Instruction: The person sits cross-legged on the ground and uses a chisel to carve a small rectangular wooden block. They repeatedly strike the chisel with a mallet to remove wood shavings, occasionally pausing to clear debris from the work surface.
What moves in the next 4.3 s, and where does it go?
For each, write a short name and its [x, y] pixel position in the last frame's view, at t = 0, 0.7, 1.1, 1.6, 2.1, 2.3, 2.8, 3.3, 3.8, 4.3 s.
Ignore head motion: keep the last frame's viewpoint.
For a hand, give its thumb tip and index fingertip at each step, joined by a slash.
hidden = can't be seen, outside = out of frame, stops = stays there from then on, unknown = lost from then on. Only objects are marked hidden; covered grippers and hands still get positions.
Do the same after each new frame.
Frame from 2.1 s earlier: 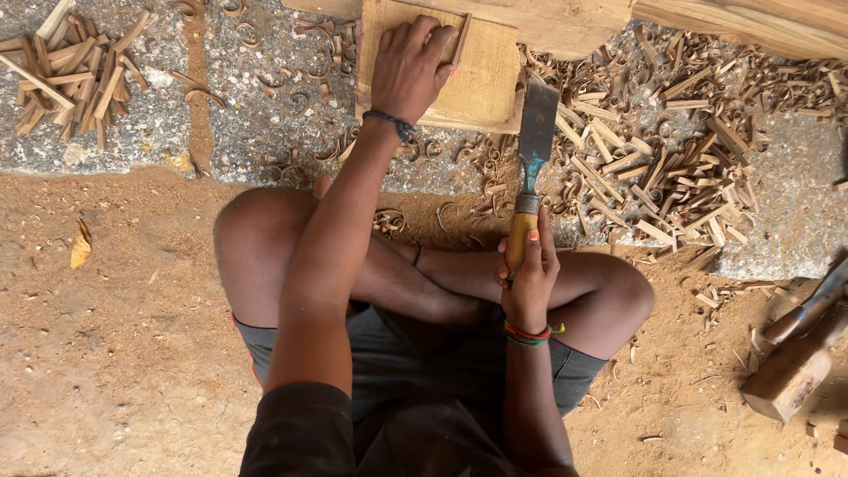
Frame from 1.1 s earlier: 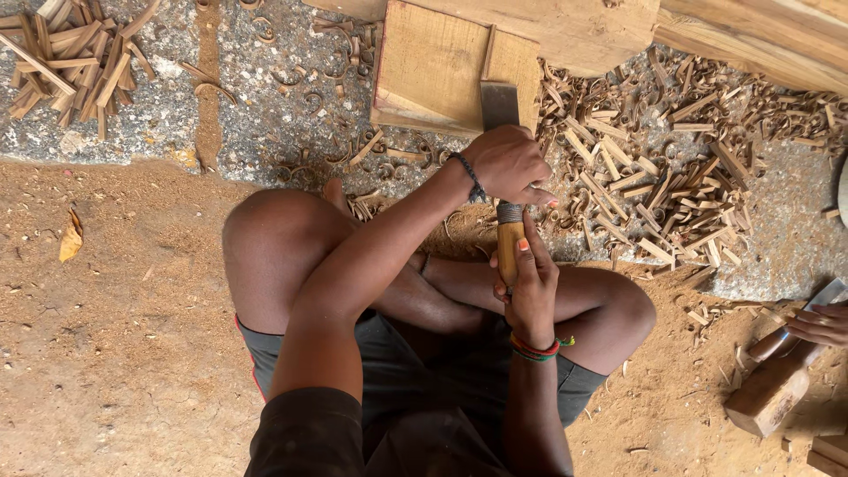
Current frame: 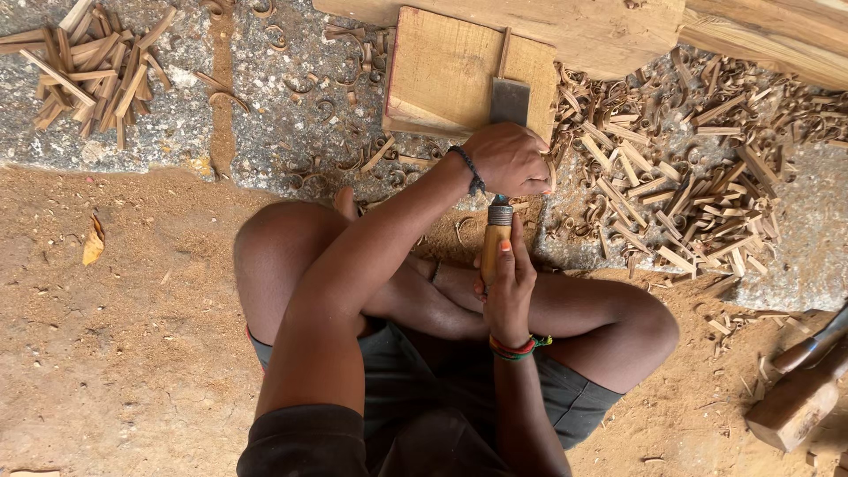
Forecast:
wide chisel with wooden handle: [502, 188] [512, 144] [559, 166] [524, 203] [525, 197] [520, 193] [515, 186] [510, 187] [505, 174] [511, 142]
left hand: [549, 189]/[515, 184] [563, 164]/[579, 134] [611, 186]/[592, 175] [578, 204]/[544, 199] [575, 198]/[542, 195] [576, 188]/[557, 187] [567, 183]/[535, 182] [562, 182]/[528, 181] [557, 173]/[522, 171] [568, 151]/[529, 144]
right hand: [510, 239]/[517, 209] [514, 206]/[519, 178] [564, 229]/[562, 198] [542, 254]/[540, 226] [543, 247]/[542, 219] [536, 243]/[536, 216] [529, 239]/[533, 211] [525, 236]/[527, 210] [513, 222]/[518, 196] [515, 191]/[521, 168]

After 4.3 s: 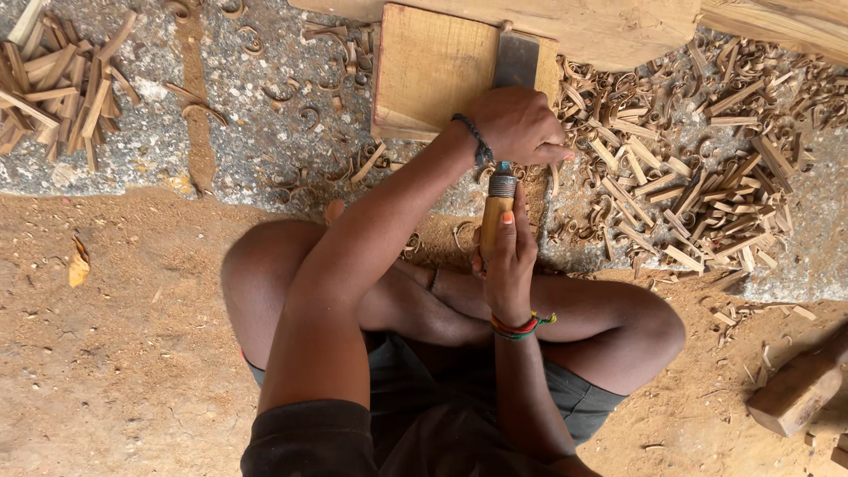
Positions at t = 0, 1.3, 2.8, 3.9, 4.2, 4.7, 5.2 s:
wide chisel with wooden handle: [506, 151] [533, 218] [523, 223] [509, 207] [504, 195] [505, 178] [506, 160]
left hand: [568, 157]/[526, 148] [487, 114]/[483, 75] [573, 232]/[598, 169] [562, 208]/[548, 183] [559, 203]/[541, 172] [555, 195]/[569, 139] [563, 180]/[573, 125]
right hand: [511, 212]/[517, 180] [534, 275]/[543, 236] [531, 285]/[537, 246] [516, 269]/[526, 232] [509, 261]/[518, 223] [510, 239]/[517, 203] [503, 226]/[495, 214]

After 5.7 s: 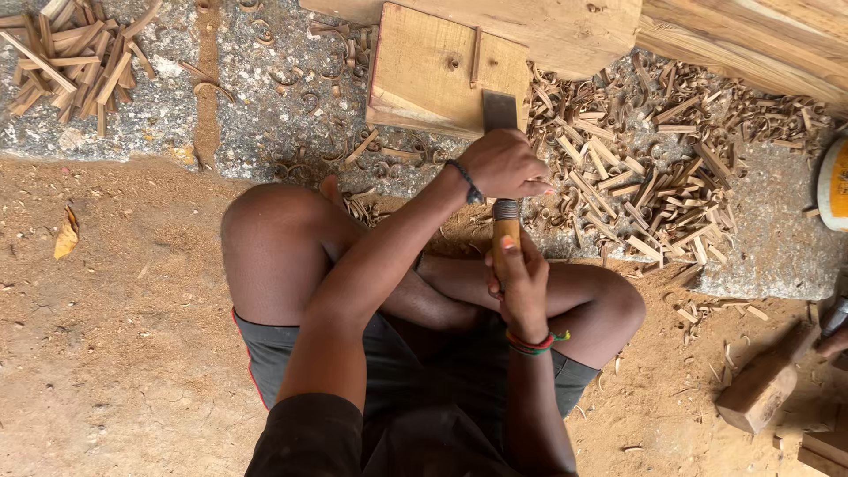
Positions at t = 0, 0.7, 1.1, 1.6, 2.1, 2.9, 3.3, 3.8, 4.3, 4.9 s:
wide chisel with wooden handle: [505, 189] [490, 183] [486, 178] [484, 157] [485, 138] [521, 196] [511, 190] [493, 187] [485, 184] [482, 166]
left hand: [551, 189]/[523, 181] [537, 177]/[510, 174] [532, 163]/[508, 164] [531, 150]/[500, 148] [535, 140]/[510, 135] [459, 106]/[451, 74] [477, 92]/[457, 43] [539, 183]/[510, 172] [530, 175]/[515, 169] [530, 158]/[497, 157]
right hand: [508, 235]/[495, 230] [510, 227]/[484, 236] [496, 219]/[477, 223] [490, 198]/[472, 204] [487, 196]/[471, 193] [521, 245]/[503, 239] [516, 238]/[497, 233] [513, 233]/[488, 240] [502, 232]/[481, 236] [492, 212]/[470, 219]

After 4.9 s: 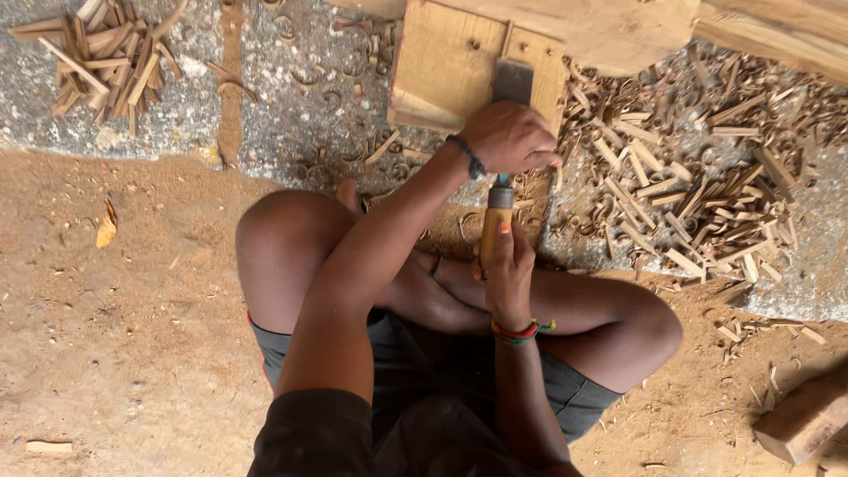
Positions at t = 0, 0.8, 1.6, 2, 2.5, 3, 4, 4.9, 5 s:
wide chisel with wooden handle: [504, 170] [513, 142] [557, 206] [526, 202] [516, 193] [511, 182] [508, 152] [539, 150] [565, 172]
left hand: [559, 161]/[523, 158] [563, 138]/[551, 132] [491, 101]/[482, 66] [495, 88]/[476, 41] [581, 188]/[568, 165] [571, 166]/[536, 168] [567, 139]/[534, 137] [551, 123]/[561, 100] [530, 96]/[529, 57]
right hand: [509, 225]/[486, 228] [526, 196]/[499, 202] [548, 257]/[528, 246] [529, 256]/[507, 253] [530, 250]/[503, 254] [518, 240]/[498, 242] [503, 211]/[488, 211] [545, 208]/[518, 211] [559, 224]/[535, 224]

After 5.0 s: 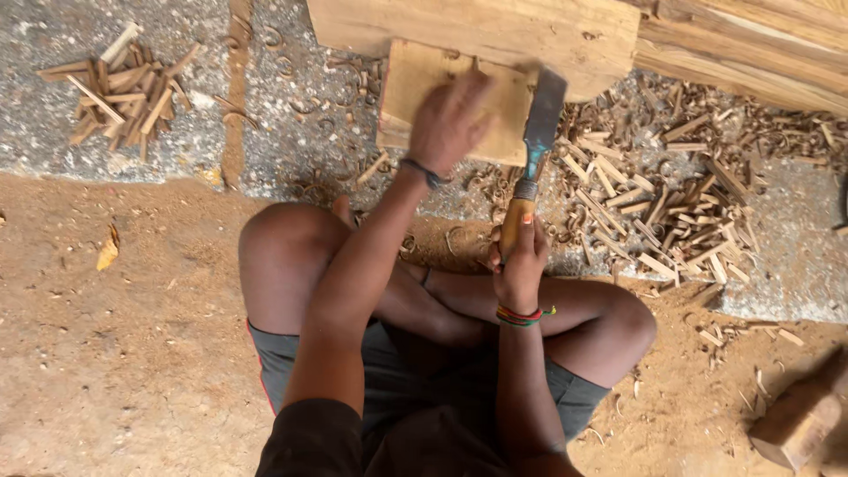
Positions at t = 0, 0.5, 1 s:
wide chisel with wooden handle: [530, 170] [528, 205] [509, 210]
small thin wooden stick: [473, 72] [476, 76] [444, 87]
left hand: [494, 110]/[489, 75] [463, 83]/[456, 73] [424, 93]/[430, 77]
right hand: [529, 216]/[508, 219] [524, 250]/[507, 249] [508, 257]/[493, 259]

